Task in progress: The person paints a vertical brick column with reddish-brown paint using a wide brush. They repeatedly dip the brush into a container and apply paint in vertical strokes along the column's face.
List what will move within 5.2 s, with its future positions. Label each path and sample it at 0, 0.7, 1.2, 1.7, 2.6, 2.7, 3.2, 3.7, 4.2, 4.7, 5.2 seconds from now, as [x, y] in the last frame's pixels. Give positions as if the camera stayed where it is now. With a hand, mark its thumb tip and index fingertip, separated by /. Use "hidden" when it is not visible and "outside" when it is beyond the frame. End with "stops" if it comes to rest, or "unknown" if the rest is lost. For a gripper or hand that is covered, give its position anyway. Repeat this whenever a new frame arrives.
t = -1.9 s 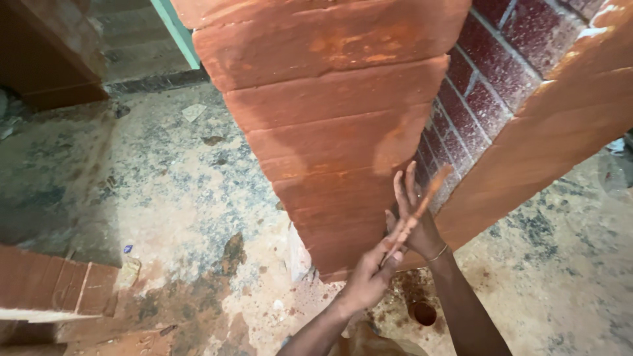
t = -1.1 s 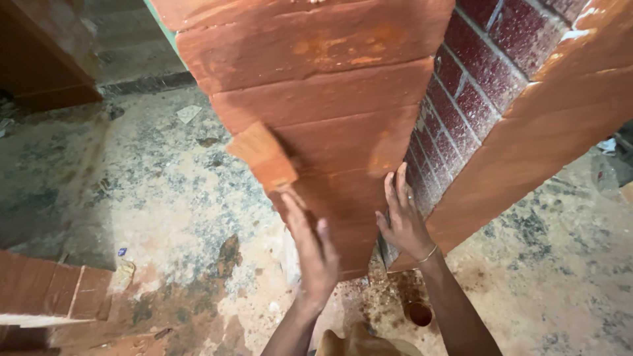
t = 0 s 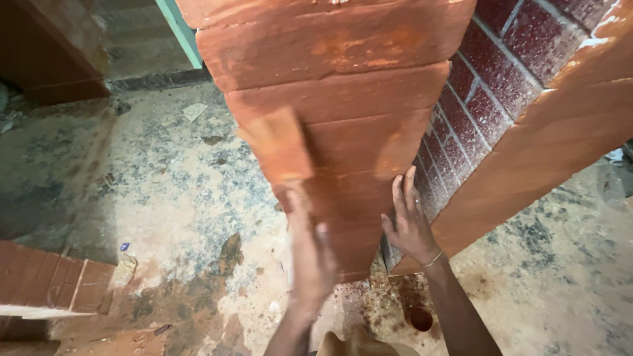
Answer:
wide flat paintbrush: [288, 164] [258, 201] [389, 206] [295, 208] [324, 228] [292, 238] [370, 229] [315, 244] [342, 221] [291, 230] [373, 206]
left hand: [321, 222]/[298, 188] [281, 253]/[264, 224] [381, 263]/[373, 225] [301, 265]/[292, 234] [323, 270]/[309, 245] [313, 276]/[292, 255] [382, 265]/[368, 241] [322, 274]/[310, 255] [355, 260]/[342, 235] [308, 268]/[294, 246] [374, 253]/[372, 226]
right hand: [384, 217]/[400, 177] [384, 215]/[400, 175] [374, 225]/[386, 189] [385, 216]/[403, 175] [400, 214]/[402, 173] [399, 214]/[402, 173] [397, 213]/[398, 175] stops

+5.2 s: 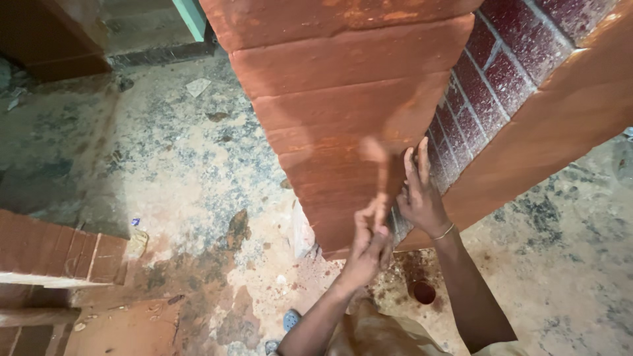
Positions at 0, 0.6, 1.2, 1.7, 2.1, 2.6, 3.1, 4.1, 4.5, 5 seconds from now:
wide flat paintbrush: [383, 180] [266, 200] [362, 175] [303, 184] [391, 181] [399, 195] [400, 190] [406, 216] [435, 166] [384, 223]
left hand: [384, 228]/[382, 201] [302, 233]/[280, 215] [361, 222]/[358, 195] [326, 225]/[309, 203] [379, 234]/[376, 205] [389, 258]/[380, 226] [317, 199]/[301, 170] [315, 195]/[292, 164] stops
right hand: [406, 188]/[409, 150] [407, 188]/[411, 145] [409, 187]/[411, 146] [406, 189]/[410, 146] [400, 208]/[408, 179] [404, 228]/[406, 210] [404, 216]/[397, 211] [417, 234]/[412, 230] [453, 208]/[450, 193] [397, 241]/[389, 234]

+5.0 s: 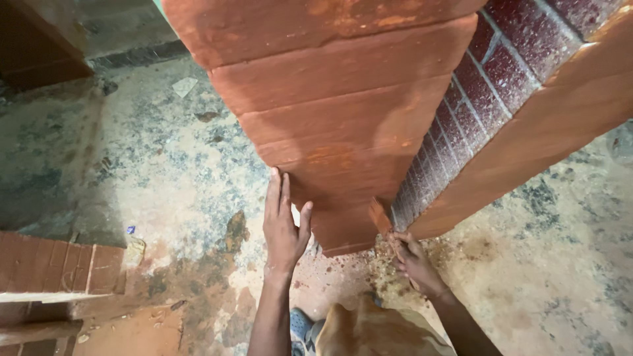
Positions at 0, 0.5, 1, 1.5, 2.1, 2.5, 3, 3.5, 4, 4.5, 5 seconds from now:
wide flat paintbrush: [384, 223] [380, 172] [442, 214] [269, 228] [411, 188] [307, 215] [391, 202] [350, 213] [363, 225] [405, 215] [384, 208]
left hand: [309, 203]/[285, 174] [310, 207]/[287, 176] [307, 215]/[288, 182] [218, 212]/[207, 187] [267, 215]/[267, 180] [240, 210]/[246, 181] [272, 216]/[271, 181] [268, 213]/[272, 188] [279, 218]/[279, 190] [280, 217]/[279, 191] [286, 218]/[282, 194]
right hand: [397, 241]/[388, 234] [392, 204]/[386, 201] [434, 241]/[430, 241] [282, 261]/[281, 247] [404, 223]/[406, 213] [319, 246]/[317, 232] [377, 227]/[379, 226] [358, 241]/[355, 226] [349, 247]/[353, 233] [417, 237]/[405, 234] [399, 246]/[387, 231]

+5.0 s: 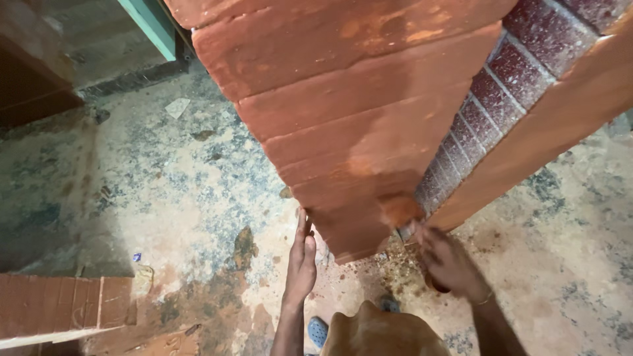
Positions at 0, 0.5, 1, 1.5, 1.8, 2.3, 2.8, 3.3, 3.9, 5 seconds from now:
wide flat paintbrush: [405, 212] [495, 81] [412, 223] [470, 108] [379, 214] [393, 169] [335, 227] [345, 196] [342, 244] [352, 252]
left hand: [311, 235]/[302, 210] [311, 236]/[301, 210] [316, 233]/[303, 211] [316, 236]/[303, 213] [315, 235]/[303, 212] [314, 235]/[303, 213] [302, 238]/[292, 216] [302, 237]/[296, 212] [290, 238]/[287, 214] [310, 242]/[303, 217]
right hand: [425, 249]/[410, 234] [513, 167]/[528, 129] [427, 255]/[420, 235] [490, 196]/[496, 154] [395, 254]/[390, 229] [431, 230]/[421, 184] [351, 262]/[344, 240] [375, 263]/[364, 215] [346, 279]/[345, 257] [360, 284]/[356, 265]

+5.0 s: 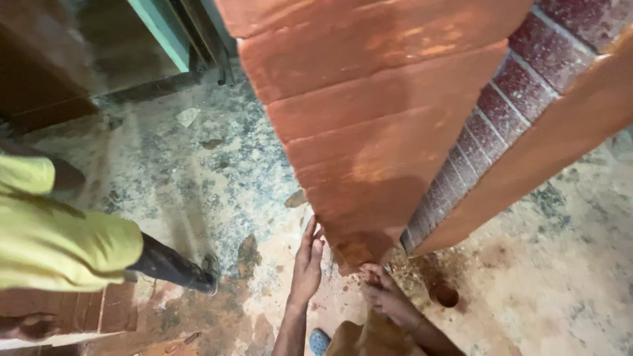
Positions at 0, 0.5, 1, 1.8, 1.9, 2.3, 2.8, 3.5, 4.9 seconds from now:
wide flat paintbrush: [358, 256] [494, 116] [425, 223] [357, 230] [387, 214] [450, 208] [353, 235] [343, 238] [484, 197]
left hand: [318, 242]/[312, 219] [334, 233]/[319, 214] [332, 232]/[317, 214] [312, 233]/[300, 216] [312, 234]/[300, 217] [330, 228]/[312, 208] [308, 232]/[300, 211] [309, 229]/[306, 207] [334, 233]/[313, 208]
right hand: [365, 288]/[361, 269] [503, 209]/[517, 156] [428, 259]/[432, 239] [374, 260]/[370, 236] [401, 245]/[397, 222] [452, 233]/[449, 222] [365, 263]/[363, 249] [351, 270]/[352, 250] [476, 236]/[482, 220]

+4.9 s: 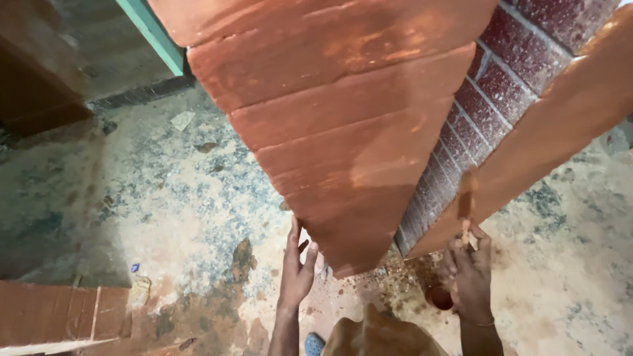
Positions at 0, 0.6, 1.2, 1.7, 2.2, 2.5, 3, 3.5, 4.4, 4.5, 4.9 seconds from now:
wide flat paintbrush: [466, 207] [465, 213] [453, 219] [457, 90] [409, 246] [543, 154] [350, 206] [337, 221] [347, 257] [354, 234] [435, 189]
left hand: [315, 245]/[294, 219] [307, 250]/[274, 224] [335, 256]/[307, 230] [310, 208]/[273, 174] [297, 208]/[269, 173] [293, 214]/[269, 173] [289, 226]/[270, 181] [272, 233]/[268, 184] [285, 243]/[286, 203] [286, 241]/[284, 202] [291, 233]/[287, 201]
right hand: [458, 247]/[464, 230] [462, 254]/[469, 232] [452, 258]/[458, 234] [456, 173]/[473, 128] [413, 280]/[417, 262] [490, 218]/[543, 188] [360, 250]/[361, 225] [360, 271]/[358, 230] [358, 291]/[361, 266] [370, 273]/[372, 244] [429, 271]/[445, 213]

